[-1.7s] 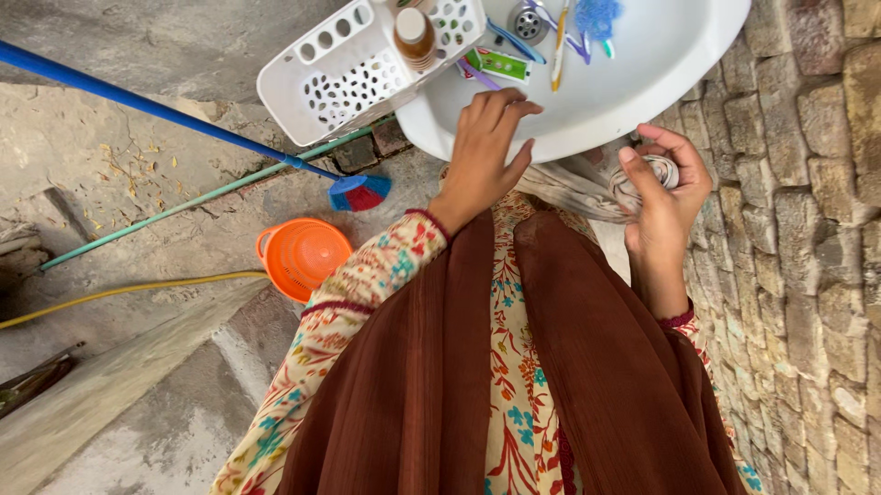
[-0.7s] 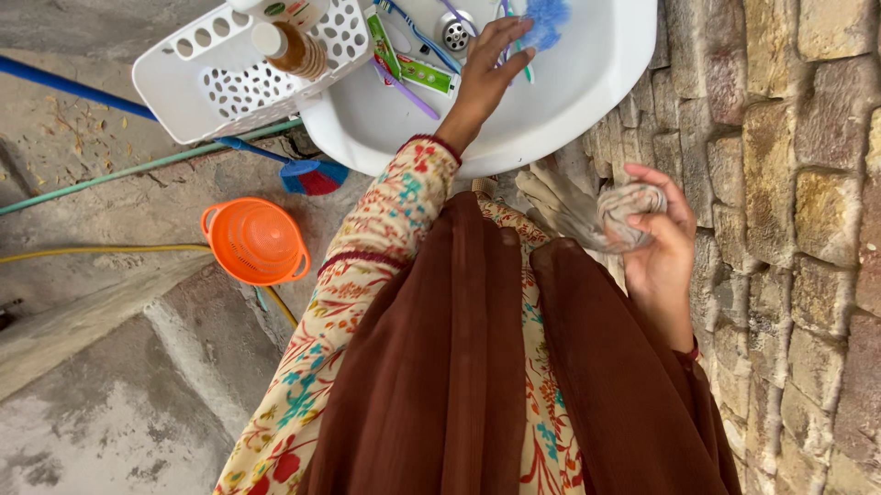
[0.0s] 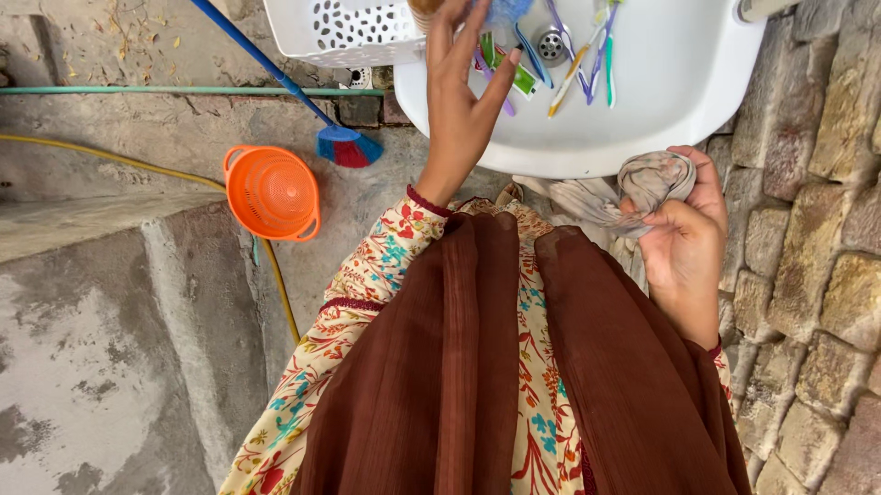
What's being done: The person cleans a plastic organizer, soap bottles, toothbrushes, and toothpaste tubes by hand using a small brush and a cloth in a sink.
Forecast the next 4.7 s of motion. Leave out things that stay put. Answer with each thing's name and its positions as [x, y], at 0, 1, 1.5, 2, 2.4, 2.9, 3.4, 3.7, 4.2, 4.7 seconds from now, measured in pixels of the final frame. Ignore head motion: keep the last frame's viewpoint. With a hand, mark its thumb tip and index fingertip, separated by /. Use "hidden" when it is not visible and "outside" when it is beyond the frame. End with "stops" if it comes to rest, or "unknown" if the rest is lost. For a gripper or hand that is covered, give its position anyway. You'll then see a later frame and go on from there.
gray-beige cloth: [636, 193] [575, 184] [579, 182] [580, 179] [582, 179] [587, 176] [616, 219] [629, 239] [639, 211] [566, 204]
blue mesh scrubber: [507, 7] [419, 6] [425, 0] [427, 1] [428, 5] [410, 20] stops
light purple toothbrush: [501, 96] [501, 96] [501, 96] [501, 96] [501, 96] [501, 96] [501, 96] [486, 103] [550, 84] [563, 153]
left hand: [516, 56]/outside [487, 77]/[434, 13] [493, 62]/[433, 12] [485, 68]/[430, 10] [466, 73]/[434, 18] [463, 94]/[458, 68] [480, 87]/[443, 58] [465, 70]/[436, 54] [529, 120]/[542, 102] [531, 188]/[541, 161]
right hand: [656, 212]/[679, 146] [597, 199]/[604, 135] [601, 198]/[606, 132] [604, 195]/[609, 127] [605, 196]/[611, 129] [610, 192]/[619, 129] [642, 222]/[651, 191] [656, 248]/[664, 220] [669, 200]/[688, 178] [576, 183]/[577, 160]

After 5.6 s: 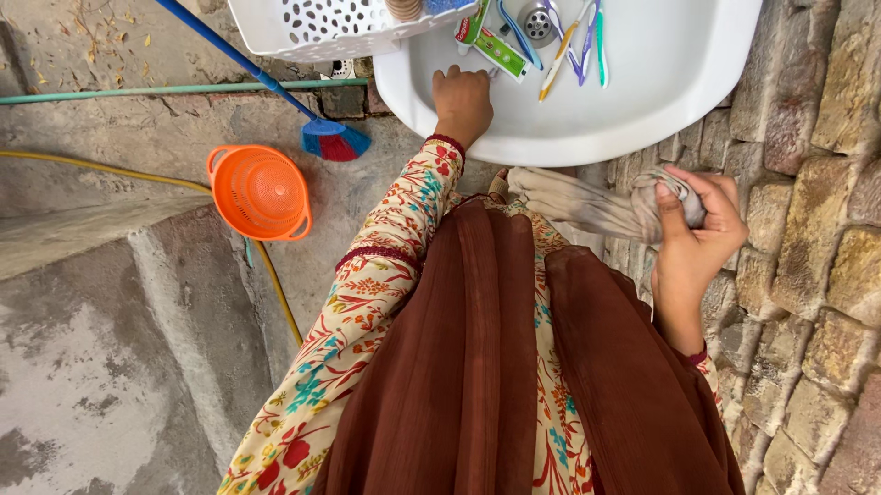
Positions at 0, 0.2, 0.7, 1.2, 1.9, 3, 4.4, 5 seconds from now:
gray-beige cloth: [636, 208] [640, 200] [649, 193] [616, 185] [595, 210] [586, 197] [550, 233] [525, 229]
green toothpaste tube: [472, 23] [487, 6] [504, 11] [594, 169] [584, 164] [568, 179] [505, 179] [431, 116]
left hand: [477, 95]/[478, 85] [483, 61]/[481, 42] [508, 39]/[499, 21] [579, 178]/[621, 109] [559, 160]/[598, 157] [566, 182]/[563, 183] [473, 110]/[528, 132] [382, 83]/[425, 83]
right hand: [656, 186]/[670, 167] [659, 185]/[672, 167] [668, 183]/[677, 165] [629, 188]/[630, 164] [594, 195]/[603, 189] [587, 183]/[578, 179] [559, 222]/[536, 202] [533, 232]/[513, 212]

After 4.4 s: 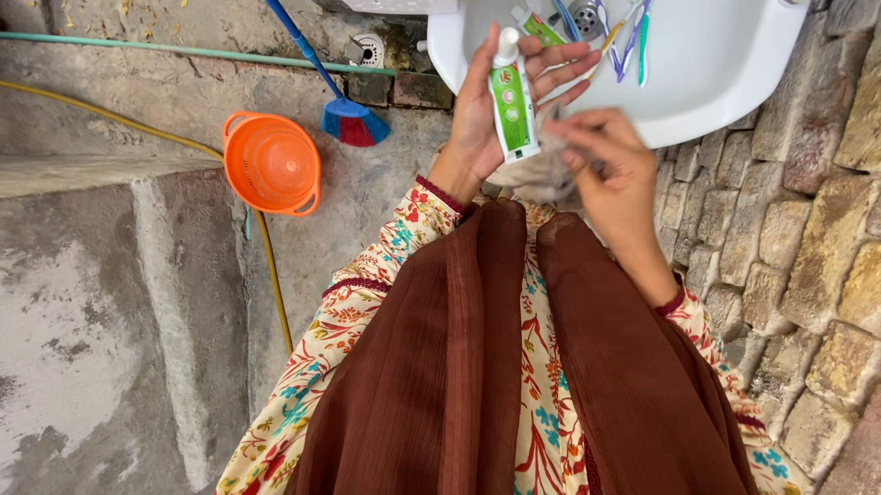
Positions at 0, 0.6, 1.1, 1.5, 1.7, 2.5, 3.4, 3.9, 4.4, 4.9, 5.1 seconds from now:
gray-beige cloth: [551, 165] [526, 163] [544, 154] [538, 153] [546, 138] [548, 145] [632, 203] [671, 214] [687, 197] [734, 164] [703, 151]
green toothpaste tube: [512, 100] [446, 42] [434, 15] outside [436, 1] outside outside stops
green toothpaste tube: [541, 32] [541, 32] [541, 32] [541, 32] [541, 32] [541, 32] [541, 32] [541, 32] [614, 48] [664, 133] [654, 143]
left hand: [488, 27]/[540, 52] outside/[443, 9] unknown
right hand: [561, 157]/[541, 127] [534, 169]/[516, 141] [553, 152]/[547, 121] [549, 147]/[542, 116] [550, 131]/[549, 88] [560, 123]/[577, 55] [661, 176]/[652, 159] [703, 201]/[696, 176] [705, 210]/[715, 165] [738, 174]/[773, 155] [695, 151]/[724, 126]

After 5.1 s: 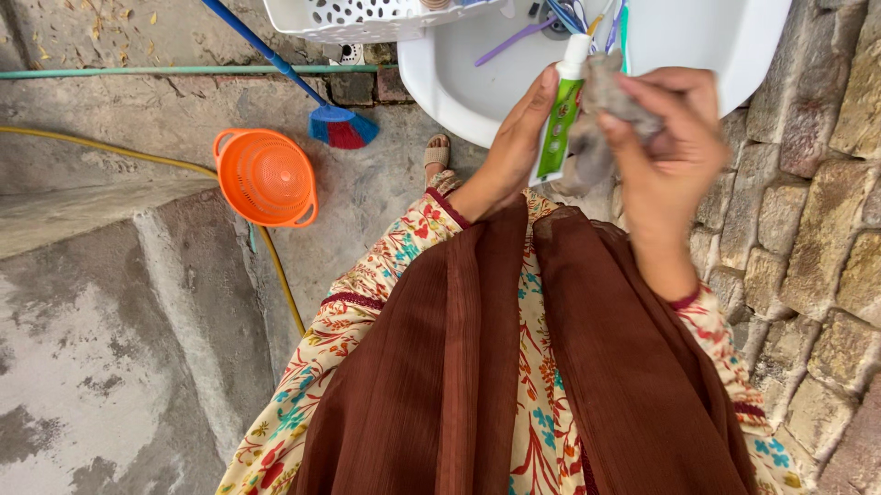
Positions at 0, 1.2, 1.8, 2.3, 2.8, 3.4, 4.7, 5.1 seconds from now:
gray-beige cloth: [606, 117] [540, 165] [576, 135] [540, 119] [542, 94] [570, 150] [514, 134] [502, 140]
green toothpaste tube: [559, 114] [505, 66] [514, 91] [518, 129] [506, 126] [487, 108] outside [348, 7]
white plastic organizer: [374, 14] [374, 14] [374, 14] [374, 14] [374, 14] [374, 14] [374, 14] outside
left hand: [545, 79]/[583, 63] [457, 12]/outside [478, 28]/[537, 24] [510, 55]/[576, 75] [513, 52]/[564, 32] [512, 103]/[544, 27] outside [360, 2]/outside
right hand: [602, 118]/[619, 88] [558, 175]/[536, 149] [580, 145]/[582, 122] [529, 129]/[513, 100] [518, 107]/[524, 74] [568, 140]/[575, 113] [513, 64]/[530, 6] [516, 42]/[531, 17]

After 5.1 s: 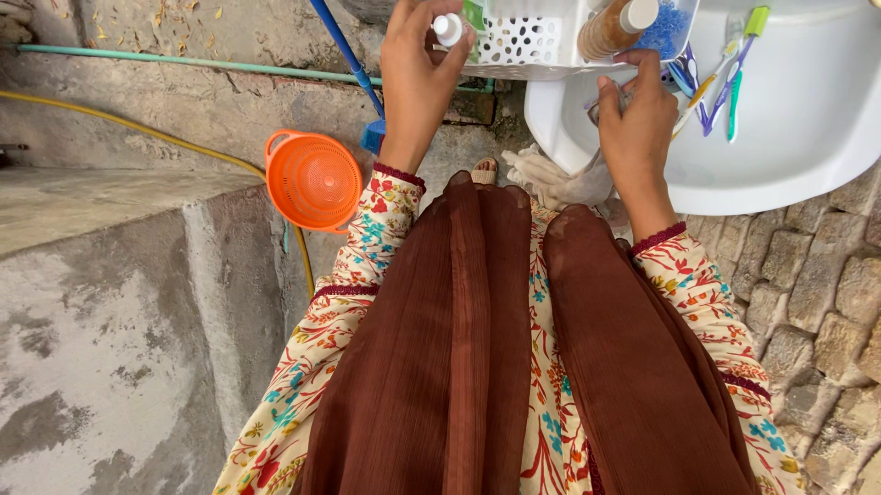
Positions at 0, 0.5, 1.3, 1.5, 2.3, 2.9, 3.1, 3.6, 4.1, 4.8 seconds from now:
gray-beige cloth: [575, 172] [580, 169] [579, 172] [580, 169] [588, 171] [595, 172] [594, 171] [596, 171] [614, 172] [611, 170]
green toothpaste tube: [474, 14] [474, 14] [474, 14] [474, 14] [486, 12] outside stops
green toothpaste tube: [454, 34] [452, 37] [459, 38] [462, 37] [476, 47] [484, 46] [485, 46] [399, 11] stops
white plastic organizer: [562, 33] [568, 32] [573, 35] [576, 36] [583, 38] [594, 42] [595, 42] [592, 39] outside outside
left hand: [469, 32]/[457, 7] [468, 37]/[451, 13] [466, 32]/[452, 17] [468, 31]/[452, 17] [459, 28]/outside [500, 46]/outside [504, 49]/outside [482, 33]/outside outside outside
right hand: [604, 82]/[624, 61] [614, 78]/[630, 71] [617, 78]/[636, 73] [619, 79]/[638, 75] [627, 80]/[643, 75] [646, 84]/[658, 77] [651, 82]/[661, 75] [648, 81]/[666, 69] [646, 125]/[669, 116] [616, 141]/[632, 130]

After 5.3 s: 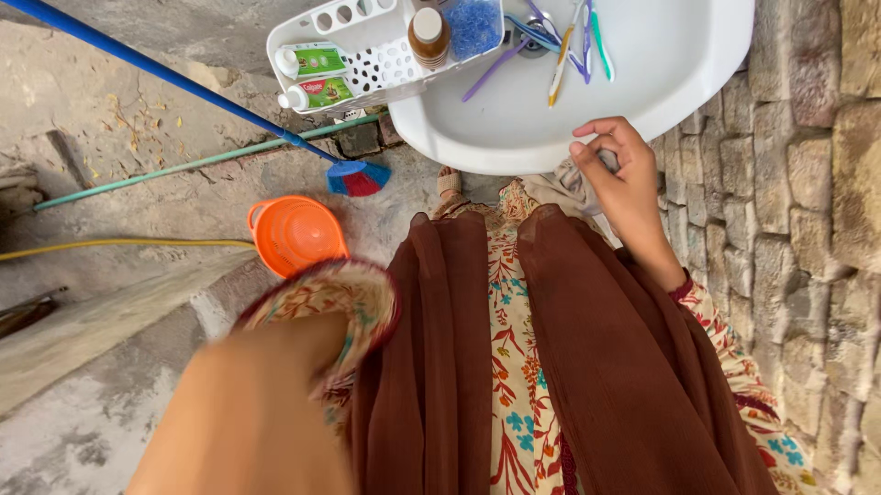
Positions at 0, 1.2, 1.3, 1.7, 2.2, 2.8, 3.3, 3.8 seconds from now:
gray-beige cloth: [571, 183] [705, 111] [706, 109] [652, 118] [606, 142] [576, 167] [551, 171] [543, 167]
yellow toothbrush: [563, 55] outside outside [627, 52] [606, 90] [586, 87] [557, 110] [551, 106]
left hand: [213, 321]/[333, 286] [573, 48]/[576, 54] [580, 48]/[585, 58] [597, 106]/[585, 114] [573, 151]/[565, 159] [541, 152]/[547, 170] [523, 166]/[514, 160] [516, 166]/[507, 157]
right hand: [572, 148]/[577, 135] [726, 107]/[730, 78] [724, 101]/[730, 74] [649, 101]/[655, 80] [598, 127]/[599, 106] [574, 150]/[565, 134] [545, 149]/[539, 131] [541, 146]/[533, 128]

